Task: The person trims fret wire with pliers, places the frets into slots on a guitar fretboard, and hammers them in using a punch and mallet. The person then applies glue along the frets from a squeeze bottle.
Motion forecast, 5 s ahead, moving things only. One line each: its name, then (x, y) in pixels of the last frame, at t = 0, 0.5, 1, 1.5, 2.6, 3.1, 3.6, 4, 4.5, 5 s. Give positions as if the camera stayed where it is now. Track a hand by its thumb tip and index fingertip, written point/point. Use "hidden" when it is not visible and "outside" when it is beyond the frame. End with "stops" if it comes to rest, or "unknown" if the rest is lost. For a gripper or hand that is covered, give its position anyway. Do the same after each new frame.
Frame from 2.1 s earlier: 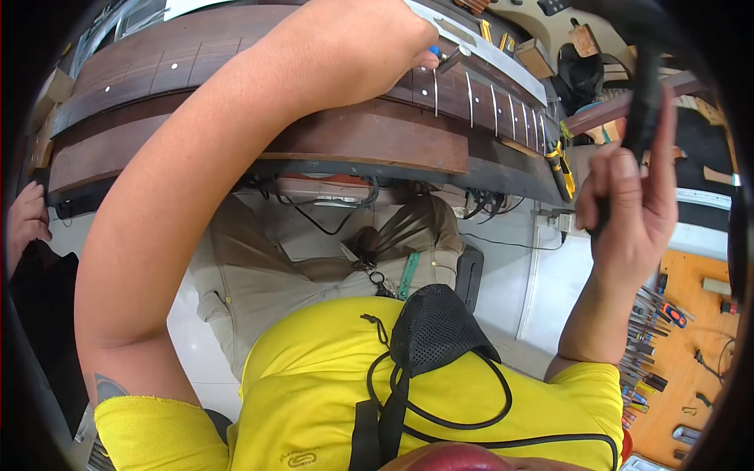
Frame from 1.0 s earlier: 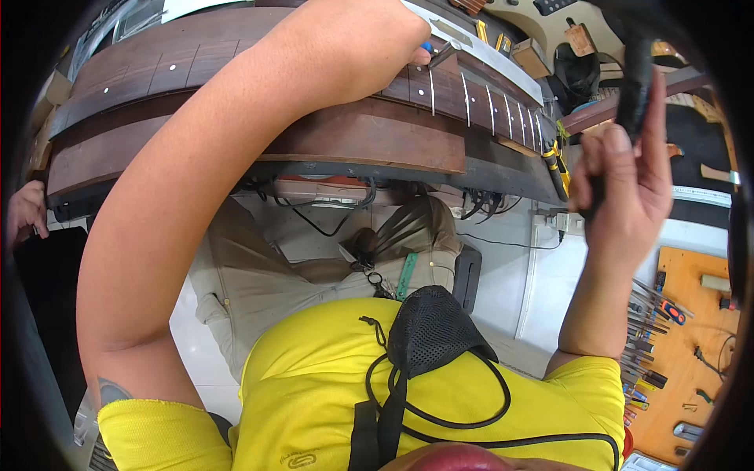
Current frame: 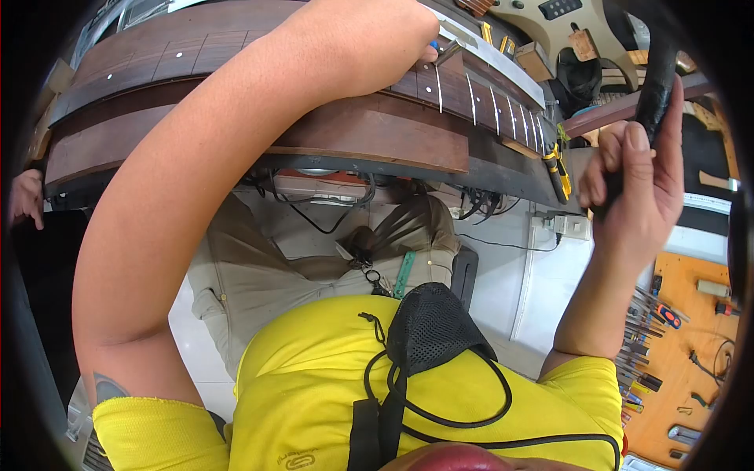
black mallet: (662, 53) (643, 57) (565, 51) (584, 51) (585, 48) (542, 55) (628, 55) (607, 57) (625, 62) (545, 60)
blue-handled metal fret punch: (434, 47) (441, 29) (435, 47) stops
left hand: (427, 59)/(388, 52) (434, 38)/(396, 32) (437, 53)/(410, 47) (430, 58)/(405, 51) (424, 58)/(395, 47) (423, 60)/(397, 49) stops
right hand: (629, 125)/(648, 72) (634, 120)/(640, 72) (565, 129)/(579, 68) (584, 129)/(601, 67) (582, 132)/(596, 71) (554, 135)/(562, 79) (606, 130)/(629, 76) (582, 130)/(601, 72) (594, 137)/(612, 74) (555, 140)/(564, 79)

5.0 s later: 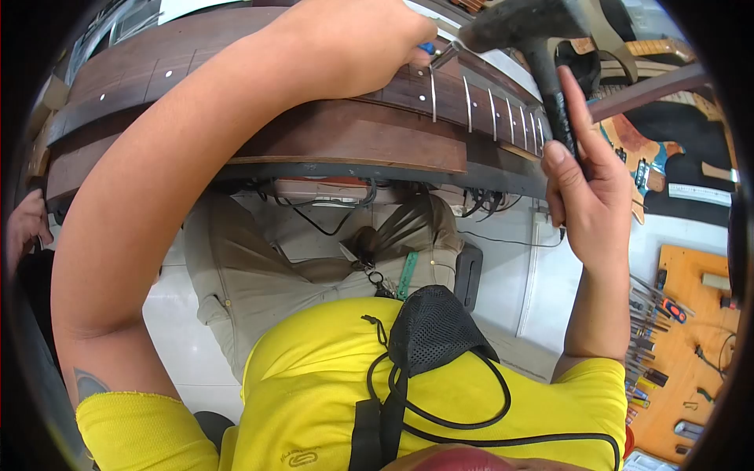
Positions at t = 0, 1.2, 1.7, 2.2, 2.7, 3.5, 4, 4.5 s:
black mallet: (538, 57) (577, 114) (641, 115) (543, 104) (621, 98) (596, 77) (533, 73) (626, 58)
blue-handled metal fret punch: (428, 48) (433, 89) (431, 86) (432, 81) (431, 70) (431, 56) (428, 57) (427, 45)
left hand: (418, 62)/(394, 50) (412, 99)/(394, 77) (417, 103)/(402, 78) (414, 94)/(390, 73) (415, 79)/(386, 61) (423, 68)/(394, 53) (424, 70)/(394, 55) (423, 55)/(397, 42)
right hand: (552, 139)/(559, 75) (554, 205)/(582, 137) (598, 203)/(638, 139) (577, 201)/(614, 136) (582, 185)/(618, 124) (580, 173)/(602, 104) (551, 168)/(556, 98) (593, 142)/(616, 81)

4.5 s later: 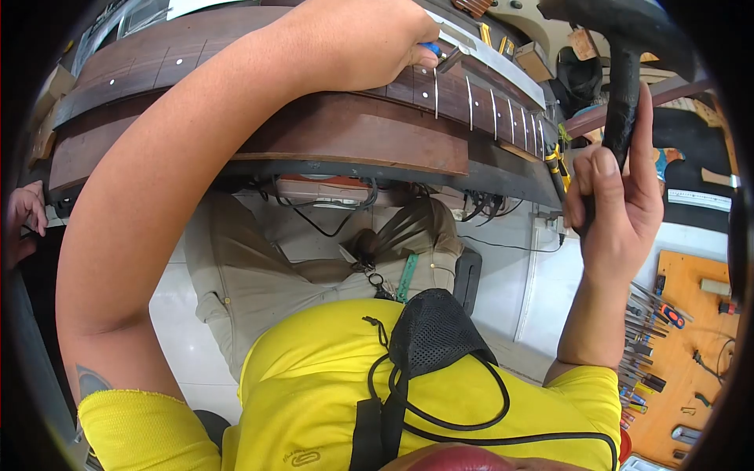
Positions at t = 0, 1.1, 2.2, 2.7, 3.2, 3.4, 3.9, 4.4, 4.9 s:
black mallet: (626, 64) (573, 79) (584, 47) (526, 59) (500, 61) (497, 59) (494, 60) (610, 155) (637, 230)
blue-handled metal fret punch: (432, 49) (428, 45) (425, 59) hidden hidden hidden hidden (383, 25) (356, 22)
left hand: (428, 59)/(403, 46) (421, 47)/(403, 44) (403, 59)/(395, 47) (377, 28)/(371, 19) (372, 39)/(370, 30) (370, 38)/(369, 28) (357, 39)/(356, 29) (376, 23)/(375, 9) (569, 193)/(610, 155)
right hand: (592, 146)/(616, 86) (571, 157)/(585, 105) (580, 131)/(597, 76) (537, 134)/(547, 81) (524, 133)/(527, 78) (523, 129)/(521, 75) (523, 128)/(517, 73) (603, 196)/(601, 183) (637, 226)/(645, 181)

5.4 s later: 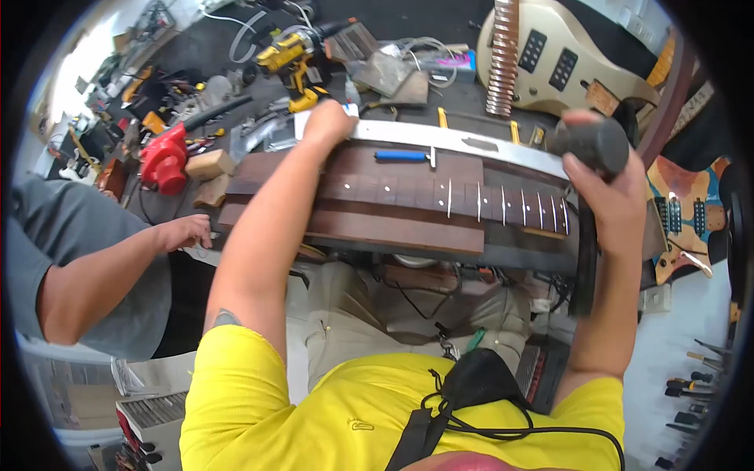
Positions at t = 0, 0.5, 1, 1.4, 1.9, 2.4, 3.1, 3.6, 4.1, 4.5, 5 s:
black mallet: (591, 177) (464, 133) (461, 149) (455, 156) (444, 164) (454, 163) (458, 163) stops
white glue bottle with blue tip: (350, 112) (346, 132) (369, 139) (386, 145) (393, 152) (400, 154) (404, 156) stops
left hand: (353, 115)/(336, 116) (334, 132)/(341, 118) (338, 118)/(348, 115) (354, 125)/(363, 123) (361, 137)/(369, 134) (366, 136)/(374, 132) (370, 137)/(376, 131) (369, 141)/(375, 134) (368, 144)/(373, 135) (370, 145)/(374, 135) (364, 142)/(368, 131)
right hand: (571, 148)/(572, 111) (476, 94)/(455, 105) (466, 95)/(453, 125) (463, 99)/(447, 132) (458, 110)/(440, 141) (461, 107)/(445, 141) (471, 102)/(451, 140) stops

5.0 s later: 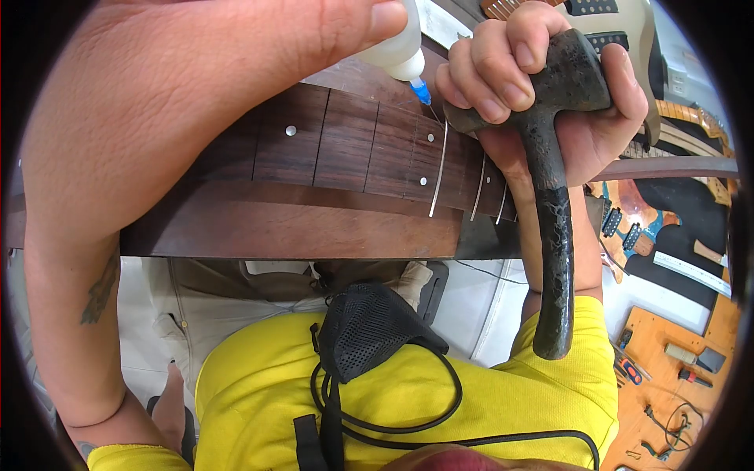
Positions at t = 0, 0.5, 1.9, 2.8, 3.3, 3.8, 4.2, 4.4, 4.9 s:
black mallet: (540, 139) (645, 171) (547, 181) stops
white glue bottle with blue tip: (390, 37) outside (609, 337) (605, 407) (600, 431) (602, 428) (608, 425) (608, 419) (608, 415)
small gold lighter: hidden hidden (664, 297) (668, 358) (669, 375) (671, 375) (671, 369) stops
right hand: (621, 55)/(547, 72) (667, 129)/(642, 116) (654, 322)/(667, 275) (663, 362)/(681, 345) (664, 377)/(687, 362) (665, 381)/(686, 361) (667, 374)/(687, 354) stops

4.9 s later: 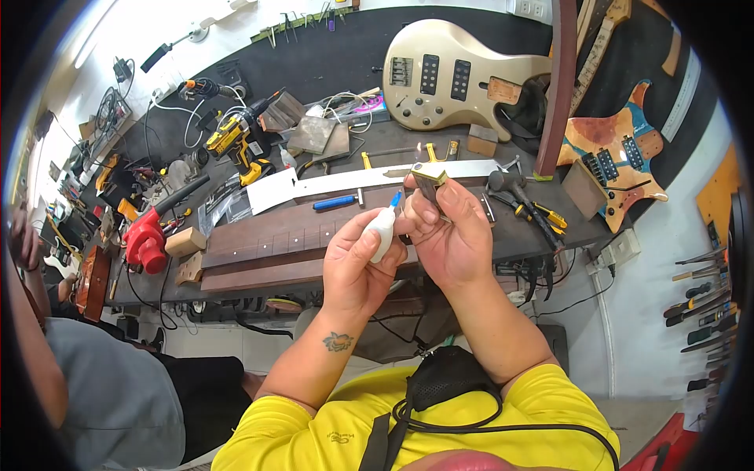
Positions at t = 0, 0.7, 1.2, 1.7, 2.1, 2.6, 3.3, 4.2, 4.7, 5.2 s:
black mallet: (516, 191) (516, 191) (516, 191) (516, 191) (516, 191) (515, 186) (397, 180) (406, 173) (401, 175) (399, 177)
white glue bottle with blue tip: (382, 231) (379, 232) (380, 231) (329, 219) (290, 182) (299, 188) hidden (323, 200) stops
small gold lighter: (429, 184) (426, 185) (425, 184) (586, 178) hidden hidden hidden hidden hidden hidden
left hand: (368, 231)/(384, 204) (367, 232)/(383, 207) (368, 230)/(384, 205) (322, 225)/(333, 198) (281, 177)/(290, 171) (290, 182)/(299, 179) (287, 178)/(299, 179) (304, 178)/(309, 187) (333, 186)/(331, 195) (336, 185)/(333, 192)
right hand: (446, 185)/(412, 173) (444, 186)/(408, 175) (444, 185)/(408, 175) (550, 187)/(560, 183) (505, 177)/(509, 172) (516, 191)/(526, 183) (369, 189)/(386, 185) (381, 184)/(394, 182) (374, 189)/(386, 185) (370, 191)/(383, 186)

